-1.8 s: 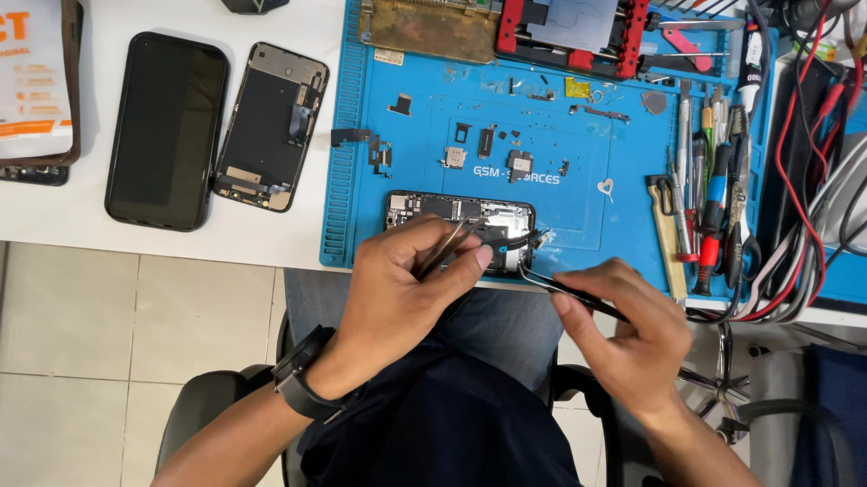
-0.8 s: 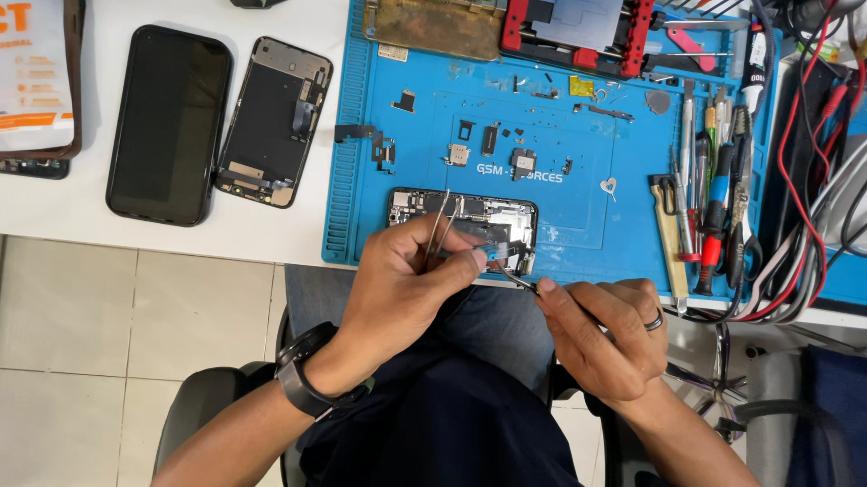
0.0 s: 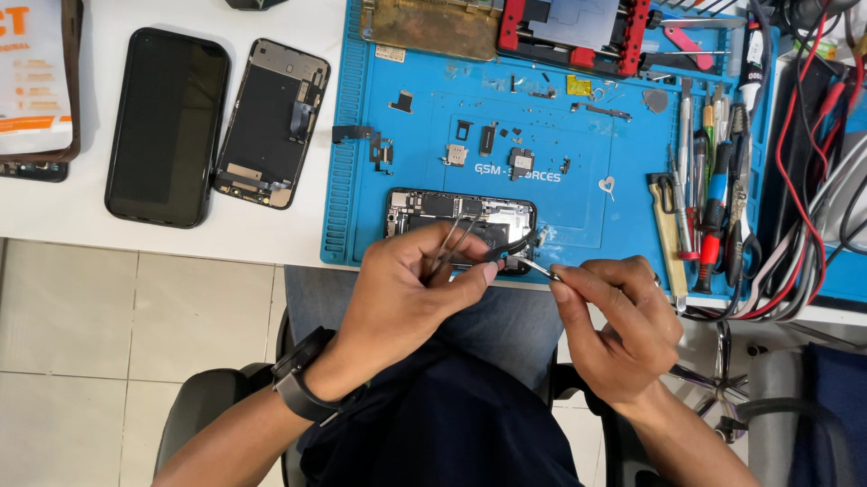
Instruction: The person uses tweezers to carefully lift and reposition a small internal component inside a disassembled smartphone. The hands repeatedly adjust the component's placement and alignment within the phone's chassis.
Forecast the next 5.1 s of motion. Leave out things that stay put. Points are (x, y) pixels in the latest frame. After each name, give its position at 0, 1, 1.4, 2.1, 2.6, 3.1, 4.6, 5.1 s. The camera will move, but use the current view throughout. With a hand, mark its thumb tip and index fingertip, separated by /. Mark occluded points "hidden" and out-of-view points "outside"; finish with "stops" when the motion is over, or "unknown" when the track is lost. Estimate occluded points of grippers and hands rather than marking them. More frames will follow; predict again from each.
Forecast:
silver curved tweezers: (448, 246) (451, 243) (474, 259) (463, 274) (471, 298) (483, 300) (458, 280) (457, 280)
black-handled curved tweezers: (555, 276) (562, 271) (565, 270) (580, 280) (538, 308) (548, 303) (545, 265) (554, 252)
black flex cable component: (512, 249) (520, 261) (509, 252) (499, 255) (490, 258) (494, 269) (509, 270) (514, 266)
small blue-tabbed protective film: (504, 254) hidden hidden (499, 253) (483, 258) hidden hidden hidden
left hand: (494, 269)/(485, 267) (510, 270)/(502, 243) (530, 273)/(522, 273) (510, 277)/(503, 273) (482, 288)/(492, 268) (486, 290)/(497, 277) (495, 282)/(481, 300) (488, 281)/(494, 287)
right hand: (557, 278)/(566, 269) (561, 274)/(563, 261) (564, 272)/(566, 259) (571, 278)/(568, 261) (500, 275)/(504, 252) (513, 285)/(508, 269) (536, 259)/(521, 250) (549, 240)/(536, 244)

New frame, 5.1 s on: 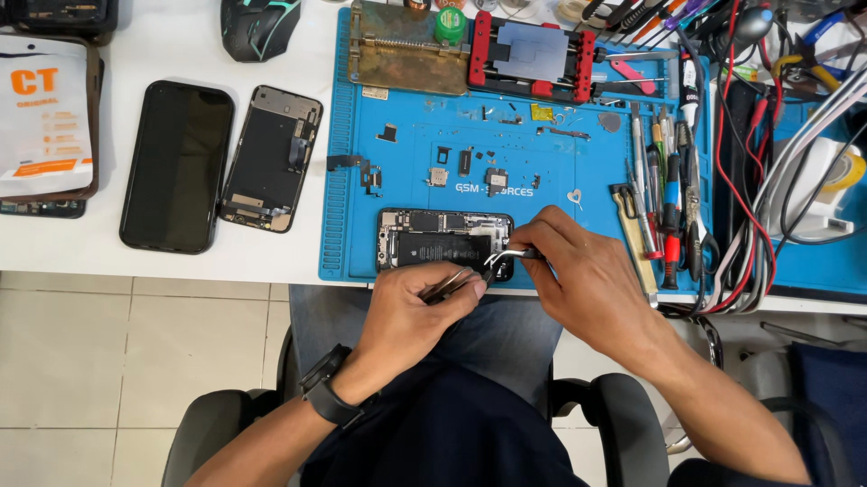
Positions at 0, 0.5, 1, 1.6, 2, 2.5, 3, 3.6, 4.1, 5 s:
silver curved tweezers: (446, 285) (468, 280) (465, 294) (425, 274) (437, 273) (432, 279) (436, 222) (450, 201) (455, 207) (456, 209)
black-handled curved tweezers: (531, 254) (542, 265) (614, 180) (612, 184) (650, 210) (542, 273) (561, 234) (556, 236) (550, 234) (537, 210)
black flex cable component: (496, 269) (493, 289) (490, 309) (469, 293) (470, 263) (493, 274) (503, 236) (500, 234) (498, 231) (497, 227)
left hand: (474, 285)/(479, 289) (499, 278)/(504, 270) (501, 296)/(450, 320) (475, 276)/(475, 268) (481, 268)/(483, 275) (478, 271)/(481, 272) (418, 219)/(433, 211) (435, 200)/(448, 209) (426, 202)/(441, 208) (442, 208)/(443, 209)
right hand: (526, 244)/(515, 248) (529, 259)/(519, 261) (598, 180)/(601, 178) (607, 184)/(595, 169) (618, 202)/(608, 195) (513, 272)/(505, 271) (525, 235)/(519, 231) (524, 234)/(517, 229) (521, 234)/(511, 224) (541, 216)/(529, 209)

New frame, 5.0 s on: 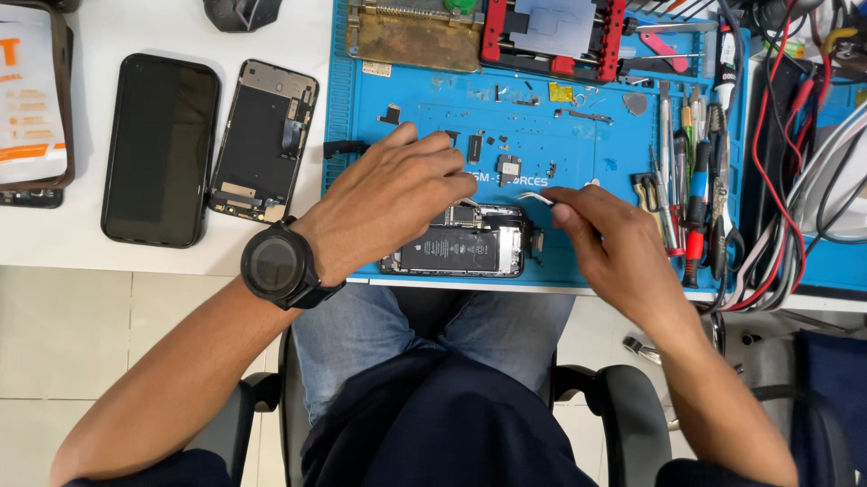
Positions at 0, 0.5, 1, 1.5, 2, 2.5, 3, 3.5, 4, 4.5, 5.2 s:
black-handled curved tweezers: (553, 203) (536, 209) (527, 219) (527, 215) (524, 215) (518, 212) (517, 212) (521, 218) (516, 219) (513, 219) (530, 218)
right hand: (558, 210)/(544, 201) (546, 204)/(539, 205) (541, 218)/(533, 219) (543, 209)/(534, 214) (533, 201)/(527, 214) (527, 199)/(521, 213) (530, 205)/(524, 212) (538, 216)/(529, 217) (532, 222)/(522, 219) (526, 223)/(515, 218) (549, 216)/(540, 217)

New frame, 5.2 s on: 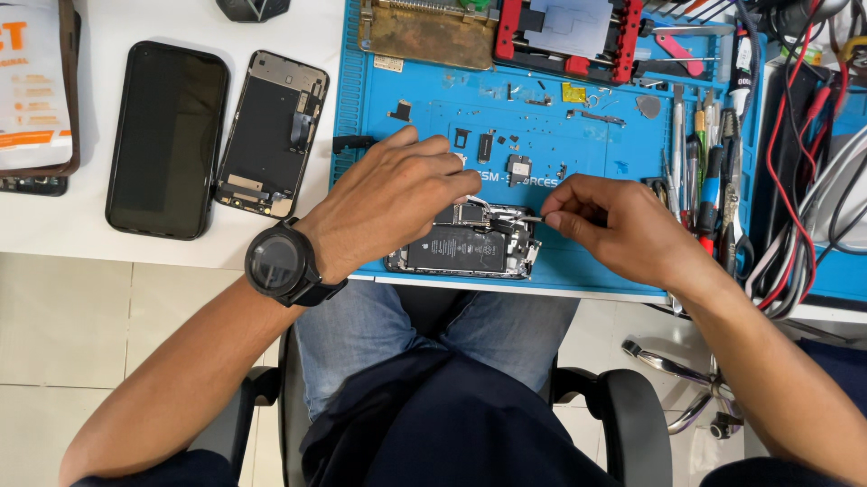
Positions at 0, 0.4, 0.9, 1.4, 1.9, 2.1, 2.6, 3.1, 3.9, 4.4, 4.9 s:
silver curved tweezers: (473, 199) (473, 198) (473, 199) (474, 198) (474, 197) (474, 197) (473, 198) (474, 199) (475, 245) (462, 224) (473, 269)
left hand: (454, 199)/(464, 196) (448, 201)/(464, 195) (450, 200)/(463, 195) (457, 198)/(467, 195) (455, 198)/(468, 194) (454, 198)/(466, 194) (450, 199)/(464, 194) (455, 199)/(467, 195) (460, 224)/(453, 240) (478, 225)/(447, 227) (492, 255)/(462, 252)
right hand: (559, 217)/(550, 218) (551, 216)/(541, 215) (552, 223)/(541, 222) (547, 224)/(538, 221) stops

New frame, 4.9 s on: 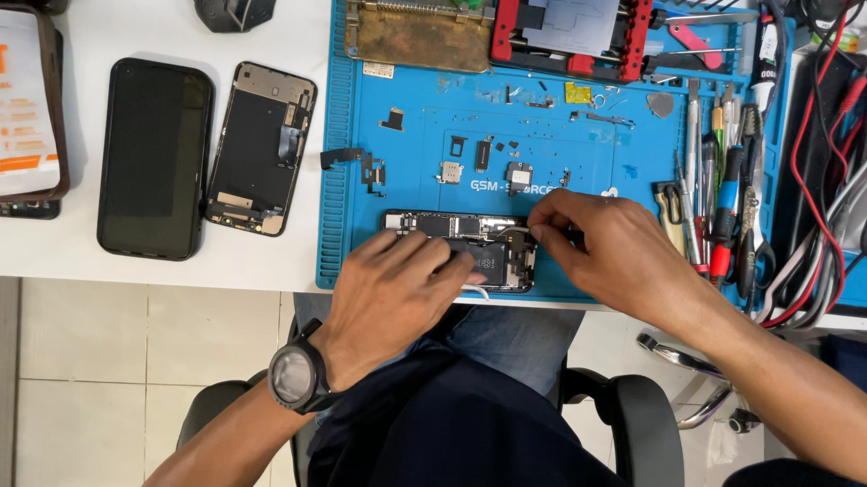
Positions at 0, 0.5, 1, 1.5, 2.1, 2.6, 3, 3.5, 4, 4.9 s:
silver curved tweezers: (469, 287) (462, 293) (463, 295) (458, 281) (469, 281) (468, 267) (460, 277) (464, 246) (462, 229) (466, 219)
left hand: (488, 272)/(457, 269) (486, 301)/(466, 248) (491, 303)/(466, 254) (479, 267)/(458, 251) (479, 267)/(473, 242) (449, 252)/(462, 253) (460, 253)/(468, 242) (446, 234)/(465, 236) (466, 229)/(464, 229) (465, 230)/(459, 227)

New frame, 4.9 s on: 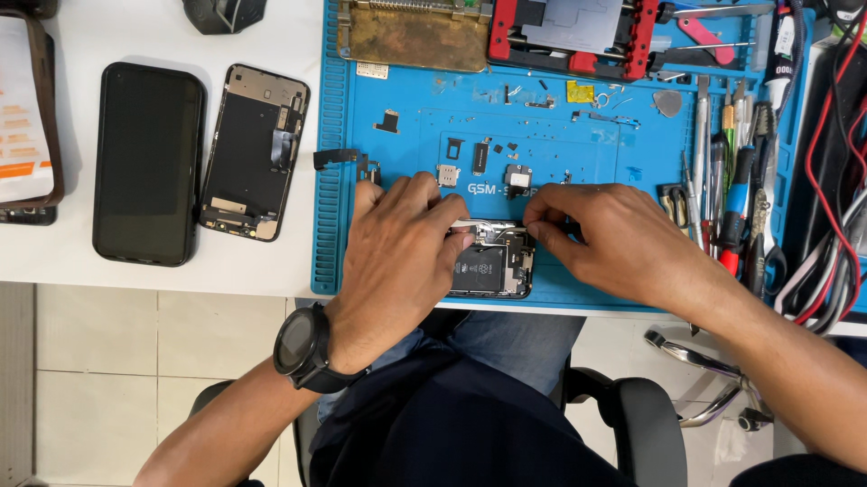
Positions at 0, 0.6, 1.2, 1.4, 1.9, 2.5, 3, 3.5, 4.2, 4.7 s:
black-handled curved tweezers: (524, 229) (525, 231) (524, 233) (523, 231) (523, 232) (524, 231) (524, 233) (525, 231) (528, 229) (577, 227)
left hand: (463, 234)/(457, 232) (464, 233)/(454, 230) (462, 230)/(458, 226) (465, 231)/(459, 225) (464, 229)/(463, 216) (464, 226)/(463, 215) (466, 220)/(459, 223) (460, 222)/(452, 234) (464, 224)/(458, 224) (464, 228)/(460, 216)
right hand: (542, 229)/(530, 229) (541, 229)/(529, 227) (540, 231)/(529, 230) (538, 232)/(529, 230) (540, 232)/(529, 231) (540, 230)/(528, 228) (544, 231)/(530, 231) (542, 231)/(530, 229) (545, 230)/(535, 231) (567, 236)/(561, 212)

